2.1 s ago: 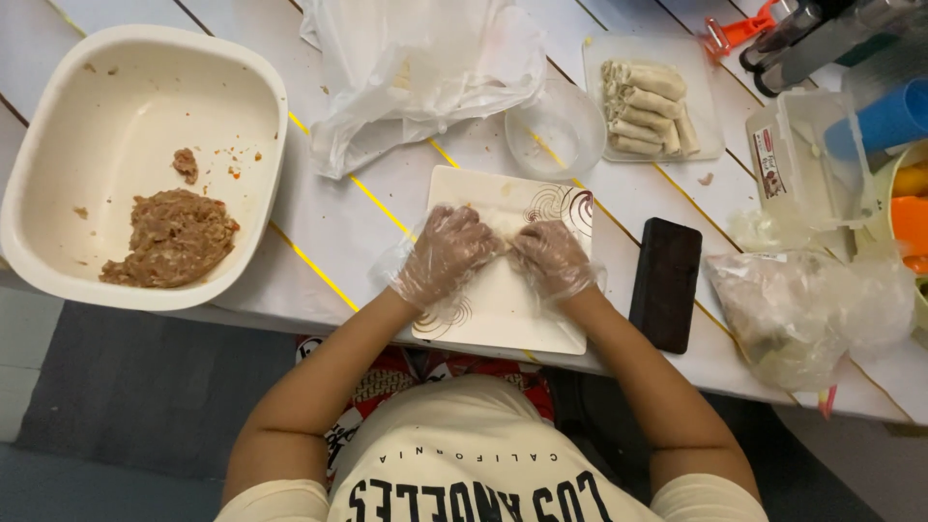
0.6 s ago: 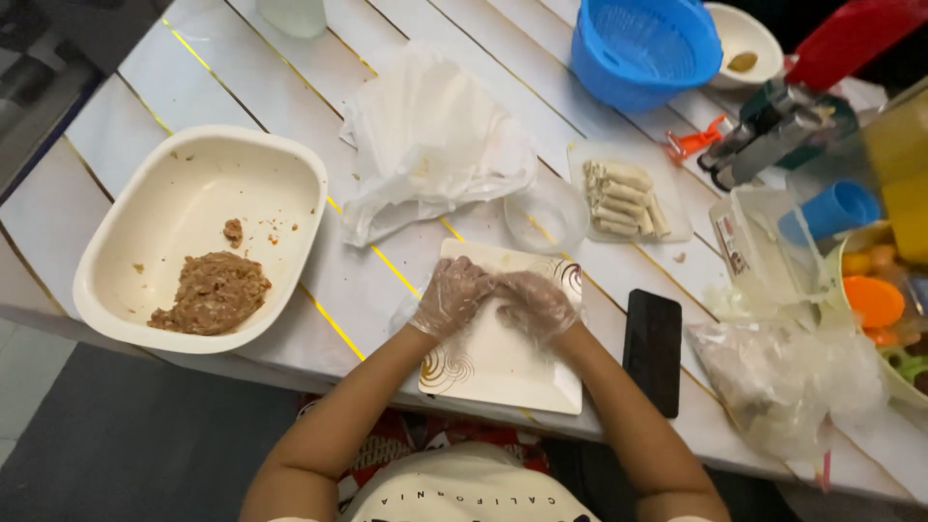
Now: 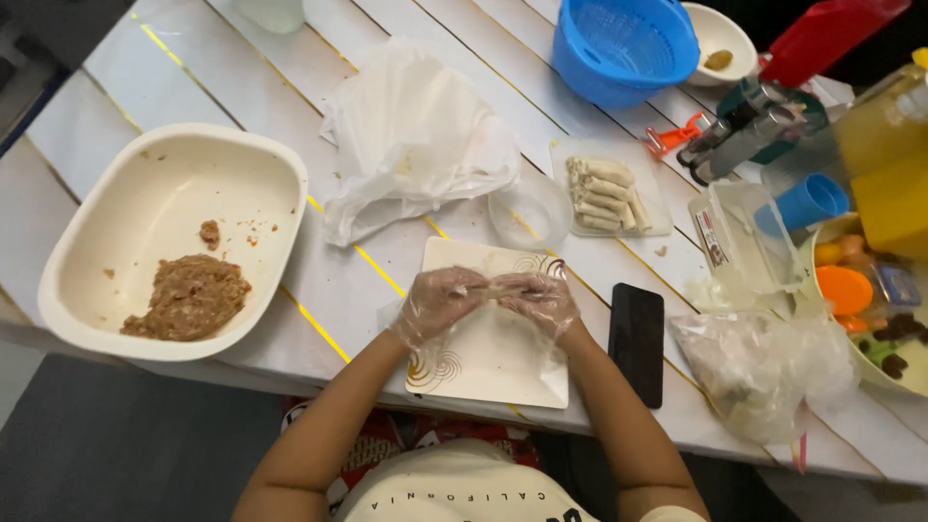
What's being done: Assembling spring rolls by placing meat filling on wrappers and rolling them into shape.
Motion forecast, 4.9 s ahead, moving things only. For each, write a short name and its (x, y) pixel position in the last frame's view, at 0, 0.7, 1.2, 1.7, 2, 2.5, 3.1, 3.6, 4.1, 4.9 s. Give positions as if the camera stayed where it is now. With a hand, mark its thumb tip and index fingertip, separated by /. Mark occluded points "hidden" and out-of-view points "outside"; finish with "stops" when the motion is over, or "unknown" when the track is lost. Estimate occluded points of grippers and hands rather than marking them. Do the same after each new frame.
rolled spring roll: (490, 289) (505, 287) (680, 189) (648, 205) stops
left hand: (487, 299)/(489, 280) (488, 296)/(493, 286) (463, 275)/(454, 237) (463, 271)/(455, 237) (415, 205)/(420, 200) (364, 155)/(364, 141) (343, 145)/(346, 141) (346, 146)/(345, 140) (343, 142)/(343, 137) (346, 154)/(349, 152)
right hand: (499, 305)/(499, 285) (506, 302)/(507, 290) (686, 202)/(690, 194) (664, 213)/(665, 201) (721, 184)/(712, 175) (439, 149)/(427, 122) (410, 138)/(413, 131) (407, 141)/(414, 135) (403, 121)/(410, 127) (401, 152)/(416, 146)

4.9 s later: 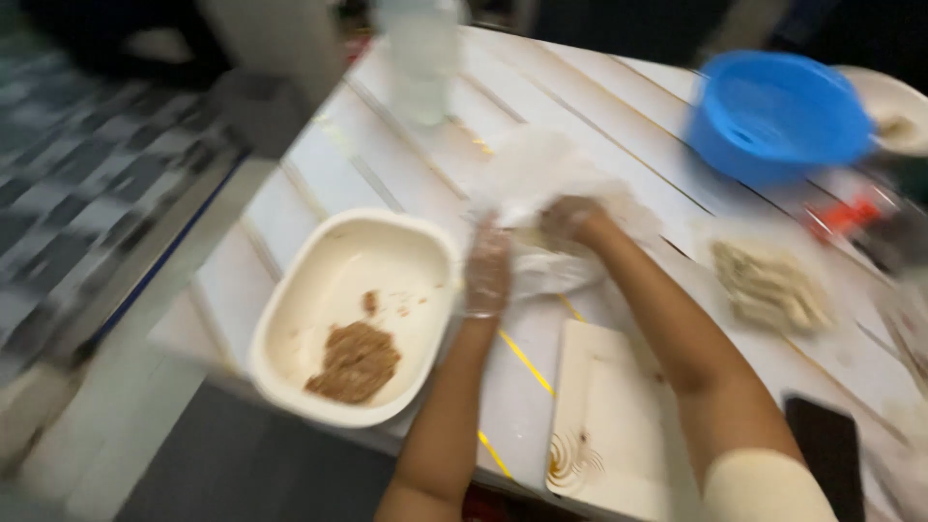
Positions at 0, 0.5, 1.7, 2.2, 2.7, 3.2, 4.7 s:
white plastic bag of wrappers: (554, 210) (547, 205) (553, 208) (555, 208) (563, 207) (565, 230) (565, 234)
thin round spring roll wrapper: hidden hidden (540, 236) (548, 236) (550, 227) (689, 381) (669, 431)
left hand: (501, 237)/(502, 235) (501, 232)/(496, 217) (499, 231)/(492, 209) (500, 234)/(493, 216) (503, 229)/(499, 213) (522, 270)/(518, 252) (313, 404)/(268, 366)
right hand: (535, 229)/(547, 222) (555, 245)/(552, 225) (538, 215)/(547, 199) (558, 199)/(563, 195) (579, 208)/(573, 205) (771, 318)/(777, 311) (380, 316)/(369, 303)

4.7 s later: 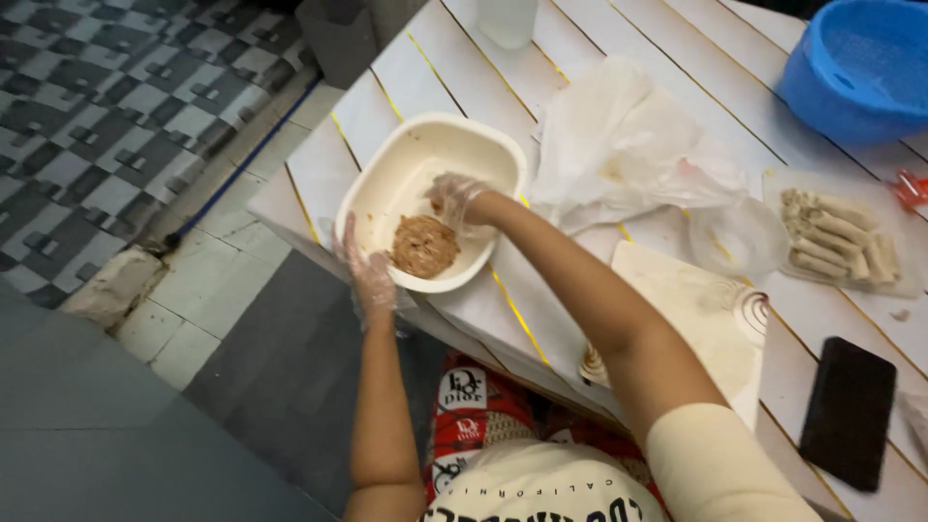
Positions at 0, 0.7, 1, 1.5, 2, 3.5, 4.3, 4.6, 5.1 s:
small portion of meat filling: hidden (439, 217) (448, 214) (446, 197) (446, 200) (454, 184) (455, 187) (453, 183) (451, 180)
right hand: (439, 208)/(431, 196) (438, 242)/(436, 230) (449, 219)/(449, 213) (447, 198)/(440, 193) (445, 205)/(447, 204) (455, 206)/(448, 196) (453, 190)/(457, 189) (454, 181)/(453, 182) (451, 185)/(448, 183)

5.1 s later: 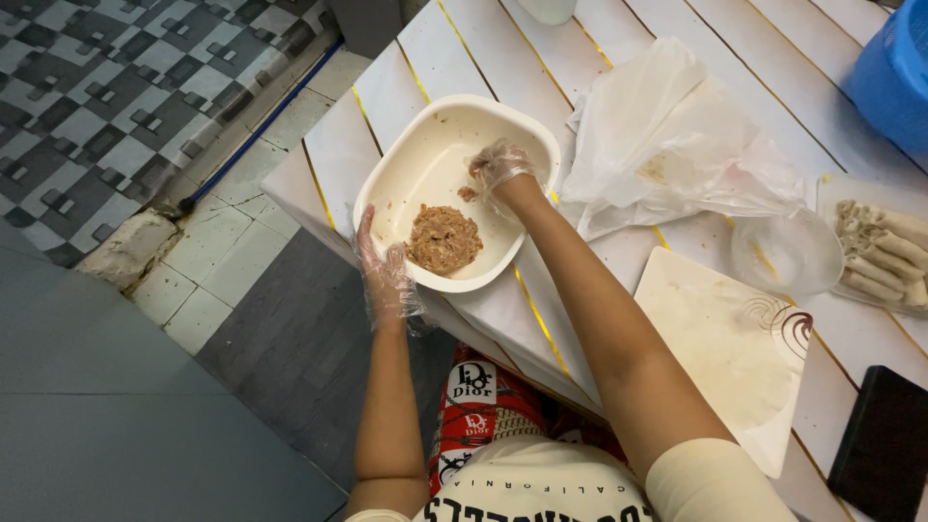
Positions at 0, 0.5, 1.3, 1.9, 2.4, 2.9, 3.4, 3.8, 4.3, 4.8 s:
right hand: (475, 174)/(472, 171) (475, 165)/(473, 164) (476, 161)/(477, 160) (472, 172)/(466, 163) (476, 165)/(466, 158) (470, 179)/(465, 170) (467, 176)/(467, 171) (472, 166)/(469, 160) (475, 172)/(470, 165) (468, 192)/(465, 189)

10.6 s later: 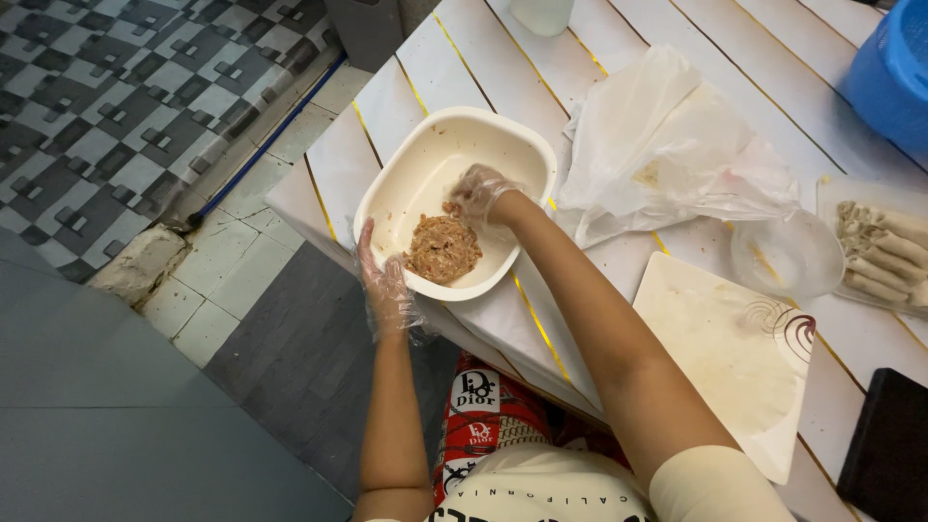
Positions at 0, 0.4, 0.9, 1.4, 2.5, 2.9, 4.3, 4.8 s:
small portion of meat filling: (458, 197) (468, 187) (461, 200) (467, 178) (464, 190) (461, 189) (723, 246) (779, 350)
left hand: (395, 257)/(364, 221) (396, 260)/(367, 221) (397, 257)/(367, 220) (395, 259)/(365, 222) (395, 258)/(365, 220) (394, 257)/(363, 220) (430, 288)/(388, 274) (674, 307)/(664, 285)
right hand: (463, 205)/(455, 201) (466, 200)/(464, 200) (458, 219)/(456, 218) (463, 192)/(460, 189) (464, 209)/(461, 206) (463, 204)/(461, 203) (728, 255)/(725, 238) (772, 357)/(788, 334)

